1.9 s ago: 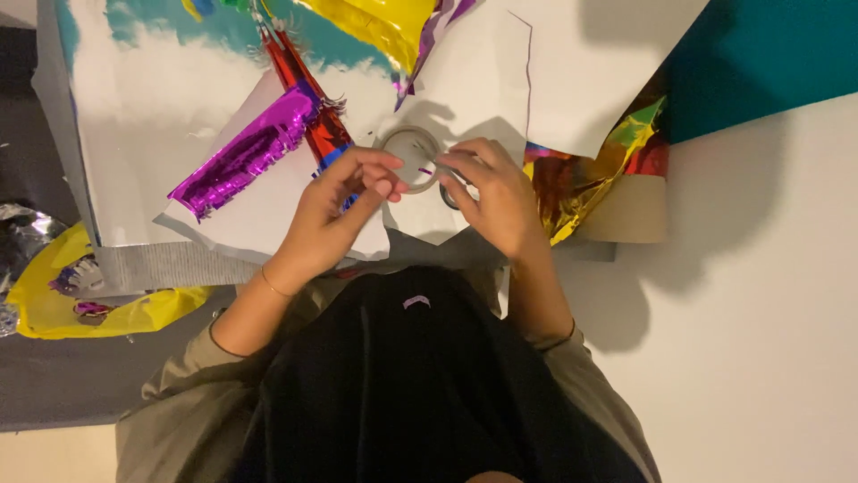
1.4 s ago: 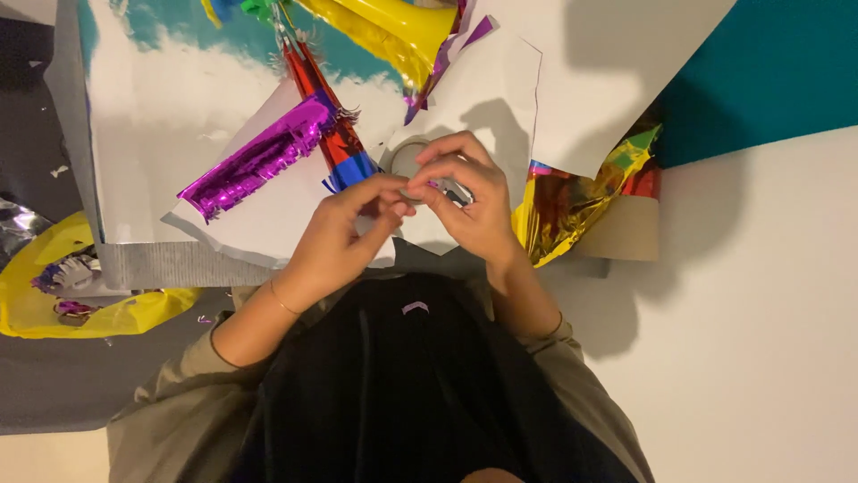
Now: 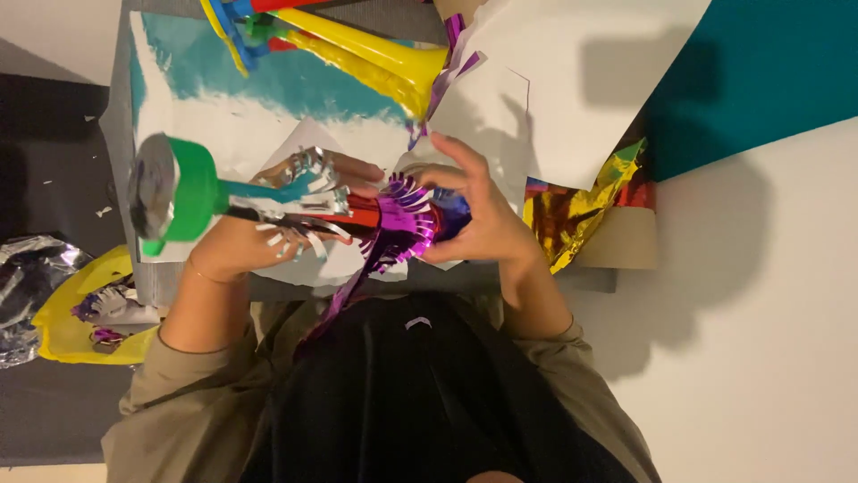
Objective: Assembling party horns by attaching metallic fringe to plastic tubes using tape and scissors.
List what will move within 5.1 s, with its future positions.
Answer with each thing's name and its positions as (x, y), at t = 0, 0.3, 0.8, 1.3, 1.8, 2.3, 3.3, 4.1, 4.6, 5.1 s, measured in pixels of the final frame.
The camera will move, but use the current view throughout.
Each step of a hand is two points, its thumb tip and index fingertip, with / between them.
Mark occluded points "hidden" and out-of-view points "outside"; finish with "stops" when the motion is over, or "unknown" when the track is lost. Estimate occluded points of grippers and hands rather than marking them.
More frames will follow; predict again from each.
red and blue foil party horn: (362, 217) (381, 159) (376, 137) (376, 147) (379, 149) (366, 147) (401, 186) (423, 248) (412, 181) (428, 179)
purple foil fringe strip: (369, 262) (387, 256) (432, 226) (444, 234) (444, 208) (388, 196) (433, 149) (444, 211) (430, 263) (397, 276)
left hand: (318, 236)/(371, 194) (379, 184)/(369, 181) (393, 170)/(374, 123) (377, 182)/(338, 133) (409, 164)/(386, 153) (406, 164)/(377, 135) (423, 195)/(395, 180) (424, 252)/(402, 222) (439, 209)/(390, 210) (455, 211)/(427, 177)
right hand: (415, 256)/(441, 148) (446, 189)/(515, 98) (417, 164)/(461, 118) (419, 178)/(455, 135) (417, 175)/(440, 141) (424, 188)/(440, 134) (437, 195)/(432, 192) (436, 261)/(469, 233) (451, 213)/(487, 175) (452, 213)/(517, 141)

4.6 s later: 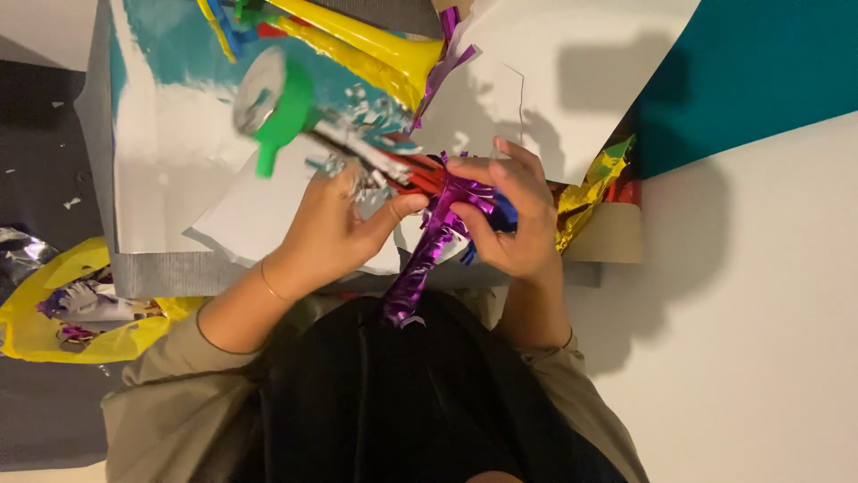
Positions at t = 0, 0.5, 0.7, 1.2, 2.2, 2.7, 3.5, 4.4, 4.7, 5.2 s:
red and blue foil party horn: (409, 172) (426, 170) (431, 170) (416, 152) (407, 141) (415, 138) (403, 155) (389, 176) (398, 209) (418, 213)
purple foil fringe strip: (426, 255) (392, 270) (396, 265) (458, 262) (431, 222) (440, 220) (469, 216) (482, 208) (455, 242) (482, 234)
left hand: (437, 201)/(386, 200) (455, 201)/(427, 167) (450, 197)/(432, 156) (450, 183)/(421, 154) (446, 150)/(423, 127) (429, 176)/(401, 103) (422, 176)/(418, 150) (346, 212)/(374, 197) (404, 210)/(414, 184) (421, 221)/(440, 194)
right hand: (449, 204)/(488, 165) (449, 205)/(518, 132) (451, 203)/(523, 135) (451, 178)/(505, 132) (419, 160)/(483, 123) (421, 168)/(509, 112) (459, 158)/(506, 112) (446, 189)/(472, 161) (490, 198)/(490, 159) (461, 194)/(451, 188)

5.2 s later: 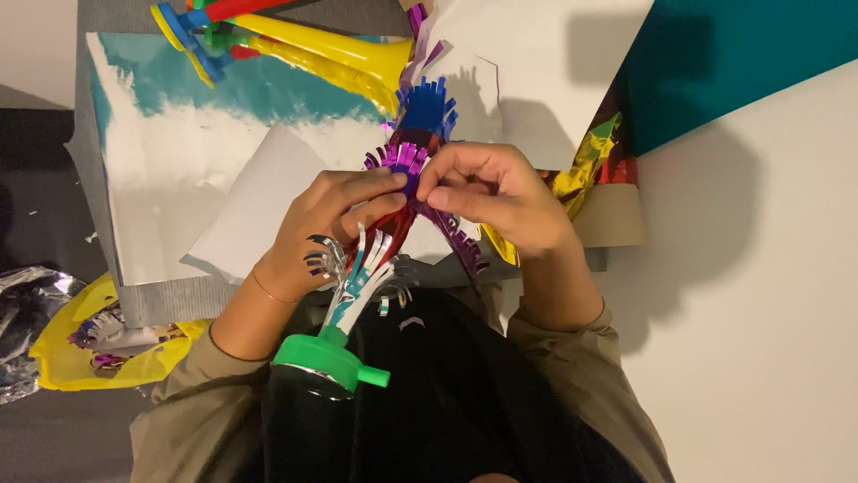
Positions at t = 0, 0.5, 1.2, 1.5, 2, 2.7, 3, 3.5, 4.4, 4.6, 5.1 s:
red and blue foil party horn: (389, 221) (389, 220) (390, 229) (391, 230) (393, 210) (357, 164) (355, 160) (291, 168) (262, 182) (303, 191) (333, 196)
purple foil fringe strip: (453, 236) (460, 241) (458, 257) (460, 261) (464, 272) (459, 134) (414, 104) (372, 115) (293, 152) (339, 169) (372, 185)
black-handled scissors: hidden hidden hidden hidden hidden hidden hidden (437, 204) (449, 231) (429, 258) (409, 268)
left hand: (392, 228)/(410, 199) (389, 225)/(409, 196) (395, 235)/(389, 187) (377, 216)/(381, 166) (396, 205)/(365, 143) (381, 177)/(358, 142) (374, 165)/(371, 145) (257, 159)/(295, 136) (299, 247)/(323, 245) (335, 261)/(342, 269) (369, 259)/(375, 274)
right hand: (427, 198)/(417, 193) (419, 211)/(412, 199) (406, 220)/(395, 194) (414, 220)/(409, 166) (421, 187)/(390, 166) (362, 219)/(393, 159) (367, 198)/(388, 169) (436, 204)/(438, 193) (446, 247)/(446, 211) (439, 282)/(431, 243) (414, 297)/(410, 254)

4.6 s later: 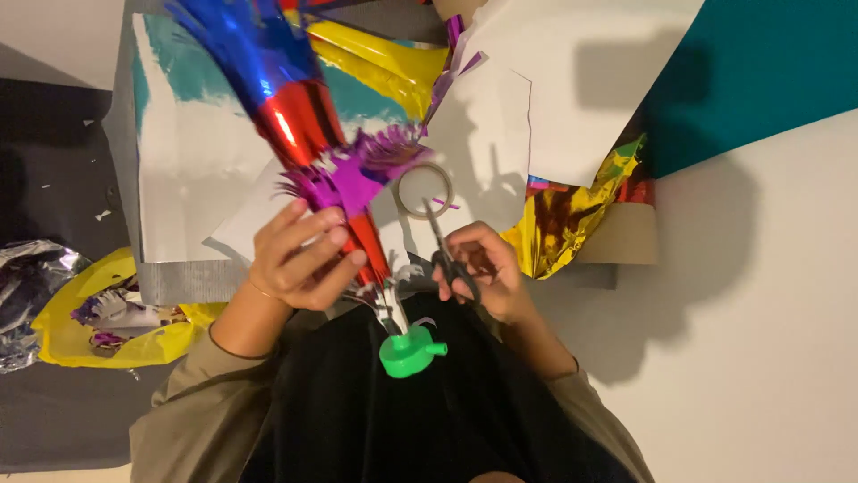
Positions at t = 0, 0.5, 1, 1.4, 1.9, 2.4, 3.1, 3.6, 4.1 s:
red and blue foil party horn: (335, 181) (366, 188) (377, 190) (383, 193) (394, 199) (403, 206) (405, 210) (276, 139) (297, 140)
purple foil fringe strip: (379, 161) (414, 177) (423, 170) (423, 179) (432, 181) (435, 193) (430, 177) stops
black-handled scissors: (448, 259) (429, 266) (425, 254) (425, 251) (431, 251) (437, 249) (440, 246) (442, 236) (421, 235)
left hand: (358, 253)/(365, 260) (394, 253)/(400, 267) (401, 240)/(412, 264) (404, 240)/(415, 267) (411, 245)/(422, 273) (415, 252)/(427, 277) (419, 262)/(422, 280) (275, 173)/(248, 139) (262, 101)/(261, 57)
right hand: (456, 282)/(450, 244) (433, 295)/(431, 253) (426, 281)/(428, 241) (428, 283)/(429, 246) (428, 275)/(434, 236) (429, 273)/(441, 231) (430, 267)/(441, 224) (440, 250)/(445, 222) (424, 222)/(420, 196)

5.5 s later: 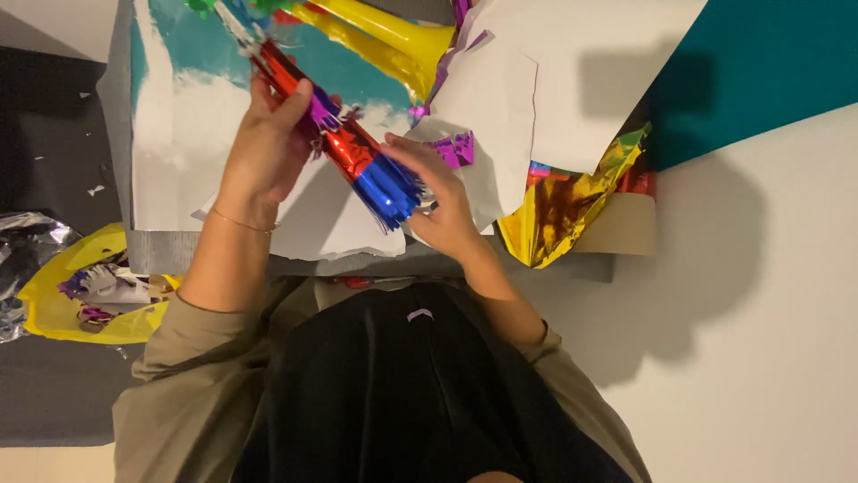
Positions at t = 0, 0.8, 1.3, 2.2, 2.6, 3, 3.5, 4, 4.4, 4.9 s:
red and blue foil party horn: (315, 110) (304, 137) (310, 133) stops
purple foil fringe strip: (446, 152) (407, 158) (402, 159) (280, 200) (304, 192) (307, 184) (301, 187) (340, 176) (348, 169) (367, 163)
left hand: (304, 84)/(292, 72) (313, 111)/(272, 102) (295, 164)/(286, 163) (279, 201)/(281, 217) (305, 203)/(312, 200) (309, 191)/(318, 194) (291, 188)/(288, 189) (294, 197)/(301, 194) (294, 183)/(301, 178) (310, 175)/(313, 171)
right hand: (383, 198)/(390, 148) (384, 196)/(367, 159) (387, 182)/(352, 143) (355, 178)/(357, 170) (353, 175)/(355, 165) (356, 175)/(356, 169) (368, 175)/(365, 164) (412, 157)/(412, 144) (431, 160)/(427, 159) (445, 153)/(442, 156)

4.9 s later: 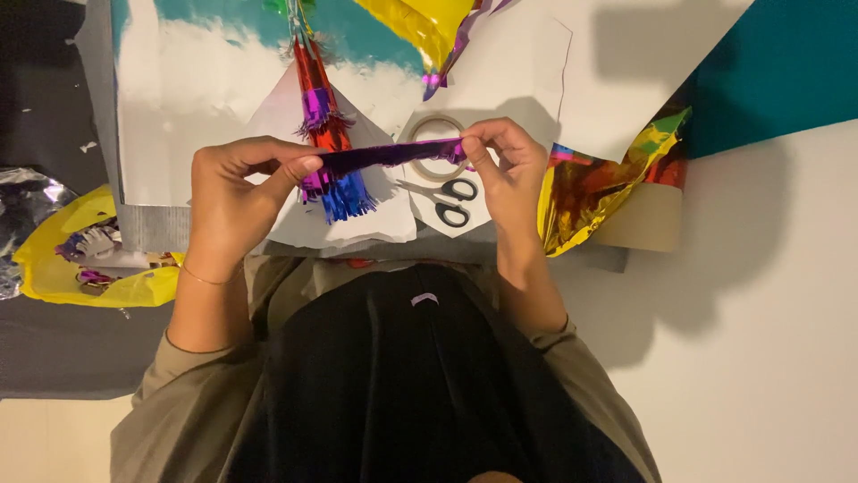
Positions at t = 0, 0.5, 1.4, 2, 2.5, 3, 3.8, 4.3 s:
red and blue foil party horn: (318, 105) (318, 105) (318, 105) (352, 57) (431, 42) (462, 4) outside outside
purple foil fringe strip: (386, 156) (367, 131) (402, 192) (456, 182) (450, 233) stops
left hand: (317, 154)/(321, 150) (310, 136)/(290, 93) (361, 147)/(344, 129) (351, 13)/outside (460, 36)/(457, 0) outside (314, 4)/outside outside
right hand: (466, 134)/(463, 136) (451, 156)/(453, 148) (435, 201)/(437, 185) (473, 144)/(466, 105) (406, 116)/(418, 70) (451, 41)/outside (330, 1)/outside unknown

